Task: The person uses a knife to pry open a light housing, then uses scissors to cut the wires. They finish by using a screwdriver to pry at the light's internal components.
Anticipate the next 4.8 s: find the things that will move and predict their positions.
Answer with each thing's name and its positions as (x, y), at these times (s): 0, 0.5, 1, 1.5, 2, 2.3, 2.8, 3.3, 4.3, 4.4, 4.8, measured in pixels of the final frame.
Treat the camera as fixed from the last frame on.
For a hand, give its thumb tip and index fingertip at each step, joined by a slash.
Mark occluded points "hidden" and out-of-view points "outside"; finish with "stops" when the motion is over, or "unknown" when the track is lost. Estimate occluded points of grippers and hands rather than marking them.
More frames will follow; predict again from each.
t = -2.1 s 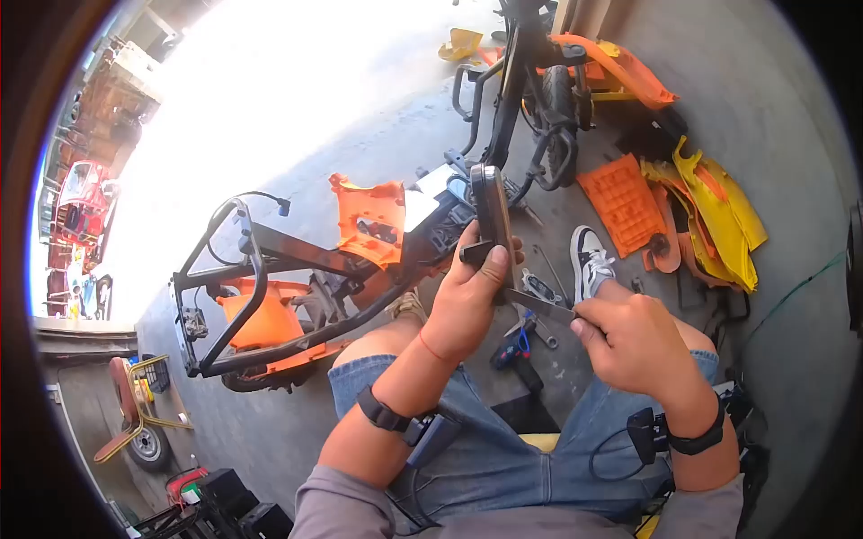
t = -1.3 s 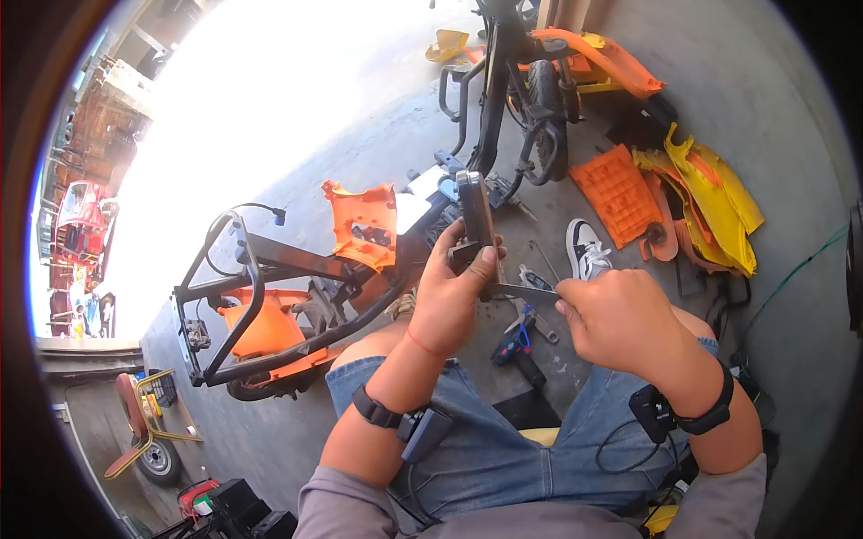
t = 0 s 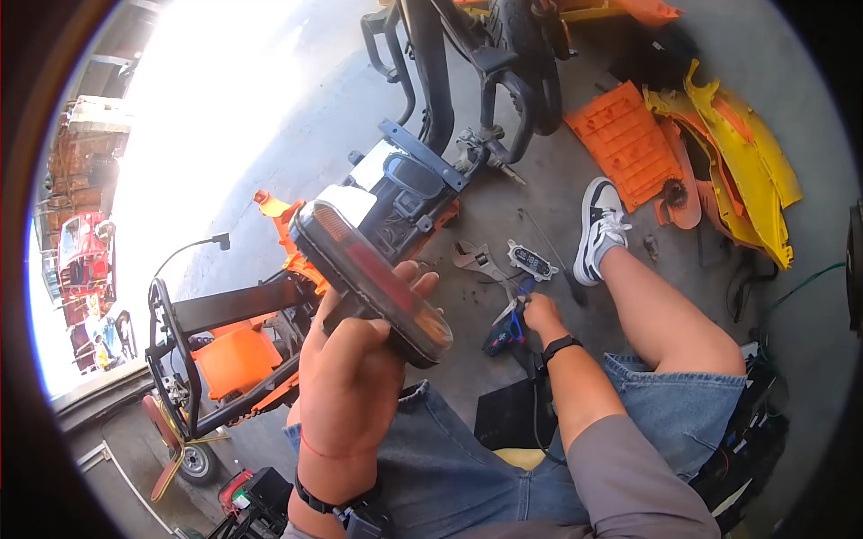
red and amber tail light housing: (372, 280) (373, 270) (354, 277) (336, 315) (391, 331) (404, 329) (432, 354) (443, 345) (440, 337) (437, 338) (445, 343)
blue-handled scissors: (520, 296) (521, 296) (524, 293) (564, 354) (528, 422) (536, 429) (536, 427) (515, 429) (515, 417) (513, 410) (520, 394)
left hand: (378, 331)/(381, 257) (387, 308)/(376, 253) (369, 305)/(363, 257) (347, 352)/(348, 284) (403, 390)/(404, 296) (417, 390)/(418, 297) (434, 411)/(441, 312) (461, 399)/(449, 315) (461, 382)/(457, 321) (463, 378)/(459, 316) (465, 386)/(461, 325)
right hand: (528, 302)/(529, 299) (516, 317)/(521, 293) (515, 320)/(524, 293) (532, 456)/(523, 364) outside/(470, 449) outside/(484, 452) outside/(484, 459) (498, 537)/(475, 459) (504, 497)/(460, 441) (515, 485)/(464, 440) (521, 487)/(478, 431)

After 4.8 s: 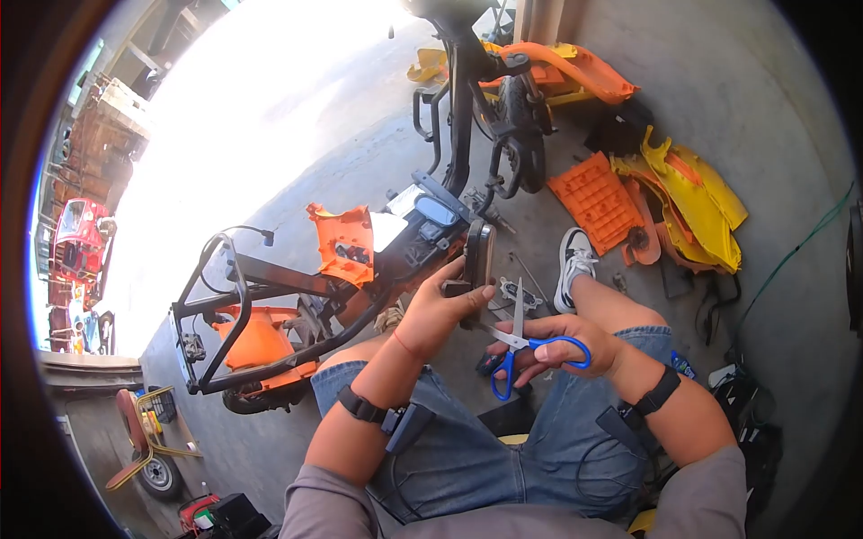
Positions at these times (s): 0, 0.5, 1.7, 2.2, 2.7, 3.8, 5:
red and amber tail light housing: (476, 269) (473, 273) (489, 286) hidden hidden (513, 290) (519, 299)
blue-handled scissors: (519, 344) (518, 358) (521, 318) hidden hidden (529, 385) (536, 387)
left hand: (490, 291)/(484, 265) (490, 289)/(482, 266) (503, 289)/(499, 287) unknown
right hand: (533, 361)/(496, 334) (530, 371)/(489, 340) (517, 350)/(512, 335) unknown

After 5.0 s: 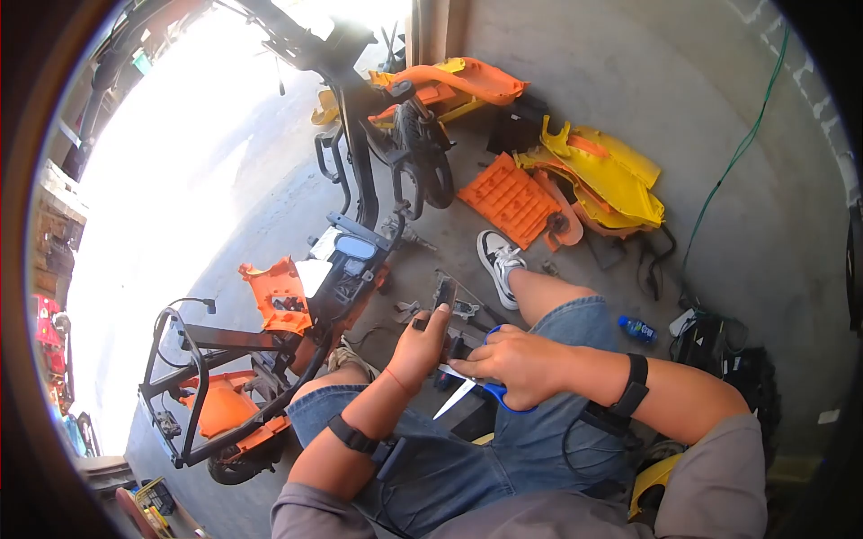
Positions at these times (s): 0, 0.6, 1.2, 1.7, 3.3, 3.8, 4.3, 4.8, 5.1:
red and amber tail light housing: (441, 307) (445, 299) (426, 297) (426, 303) hidden hidden (438, 261) (408, 255) (412, 255)
blue-handled scissors: (476, 381) (481, 369) (465, 352) (464, 351) hidden hidden (517, 347) (478, 353) (480, 352)
left hand: (442, 305)/(448, 325) (447, 298)/(451, 318) (423, 292)/(436, 303) (413, 284)/(435, 305) (466, 297)/(475, 284) unknown
right hand: (500, 387)/(453, 367) (505, 372)/(459, 355) (490, 360)/(449, 339) (492, 360)/(447, 341) (498, 355)/(463, 331) unknown

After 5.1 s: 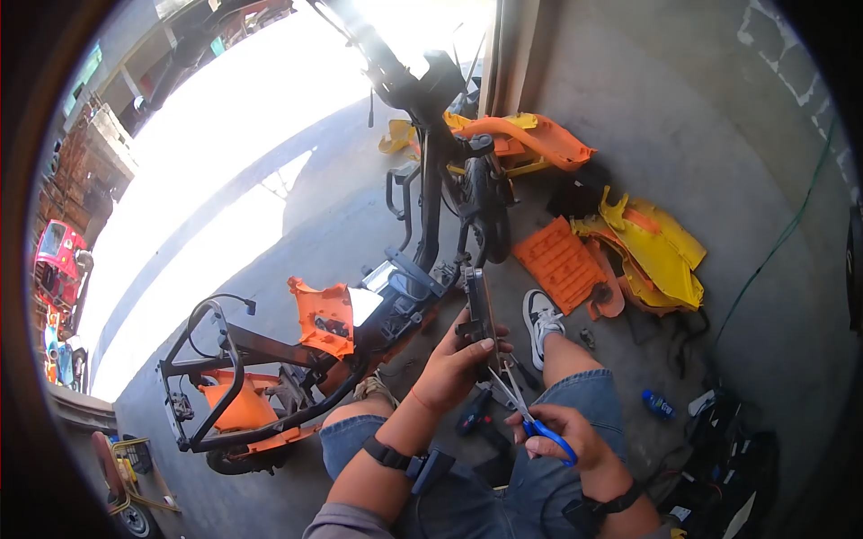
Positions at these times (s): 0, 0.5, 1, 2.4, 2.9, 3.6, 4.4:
red and amber tail light housing: (479, 315) (485, 327) (468, 328) (479, 328) (471, 327) (456, 317) (468, 317)
blue-handled scissors: (526, 415) (532, 411) (518, 411) (531, 397) (519, 407) (501, 405) (532, 386)
left hand: (491, 344)/(485, 305) (491, 367)/(486, 319) (482, 362)/(469, 315) (491, 366)/(479, 323) (484, 361)/(466, 315) (478, 345)/(459, 310) (484, 355)/(480, 322)
right hand: (530, 445)/(512, 421) (560, 429)/(518, 426) (532, 430)/(504, 423) (554, 412)/(514, 414) (527, 429)/(503, 415) (503, 425)/(494, 411) (554, 401)/(516, 406)

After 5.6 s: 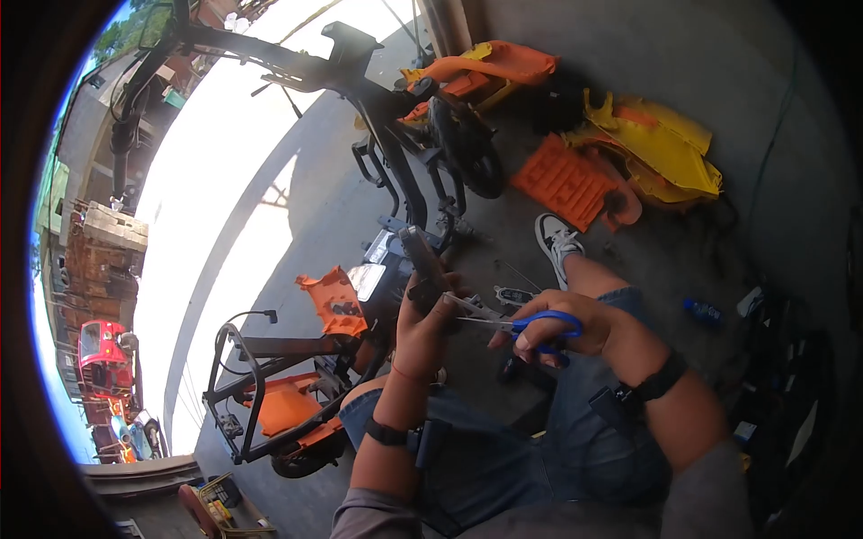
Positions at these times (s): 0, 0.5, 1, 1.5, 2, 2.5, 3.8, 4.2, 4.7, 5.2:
red and amber tail light housing: (426, 269) (443, 281) (452, 282) (452, 285) (448, 283) (441, 281) (459, 305) (453, 316) (466, 339) (462, 348)
blue-handled scissors: (510, 323) (511, 332) (508, 356) (520, 344) (505, 345) (500, 338) (510, 352) (506, 358) (497, 377) (503, 379)
left hand: (450, 297)/(437, 267) (463, 318)/(456, 279) (469, 319)/(449, 276) (474, 313)/(439, 275) (471, 310)/(430, 280) (455, 319)/(442, 273) (434, 300)/(472, 306) (432, 311)/(463, 311) (442, 333)/(468, 341) (446, 343)/(470, 353)
right hand: (519, 343)/(500, 348) (530, 335)/(509, 361) (513, 374)/(499, 376) (520, 359)/(511, 358) (499, 352)/(498, 356) (527, 340)/(507, 343) (541, 357)/(508, 376) (539, 377)/(506, 381) (529, 393)/(502, 379) (533, 375)/(511, 366)

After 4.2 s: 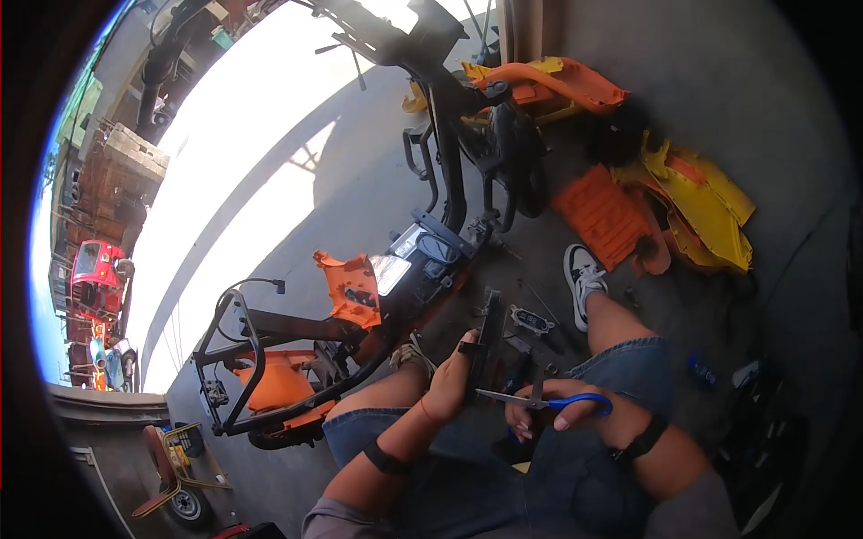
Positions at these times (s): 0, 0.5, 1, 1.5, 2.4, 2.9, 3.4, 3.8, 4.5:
red and amber tail light housing: (484, 342) (488, 365) (481, 372) (480, 372) (485, 375) (475, 366) (481, 371) (483, 376) (483, 359)
blue-handled scissors: (537, 402) (519, 415) (519, 414) (518, 413) (522, 412) (518, 403) (521, 409) stops
left hand: (466, 333)/(495, 339) (466, 355)/(489, 367) (467, 363)/(487, 377) (464, 361)/(484, 372) (477, 369)/(484, 380) (461, 356)/(480, 364) (467, 363)/(476, 374) (471, 366)/(475, 378) (469, 353)/(486, 370)
right hand: (566, 428)/(530, 423) (548, 437)/(523, 417) (549, 416)/(531, 404) (546, 417)/(529, 406) (555, 408)/(549, 404) (546, 408)/(532, 398) (556, 410)/(542, 400) stops

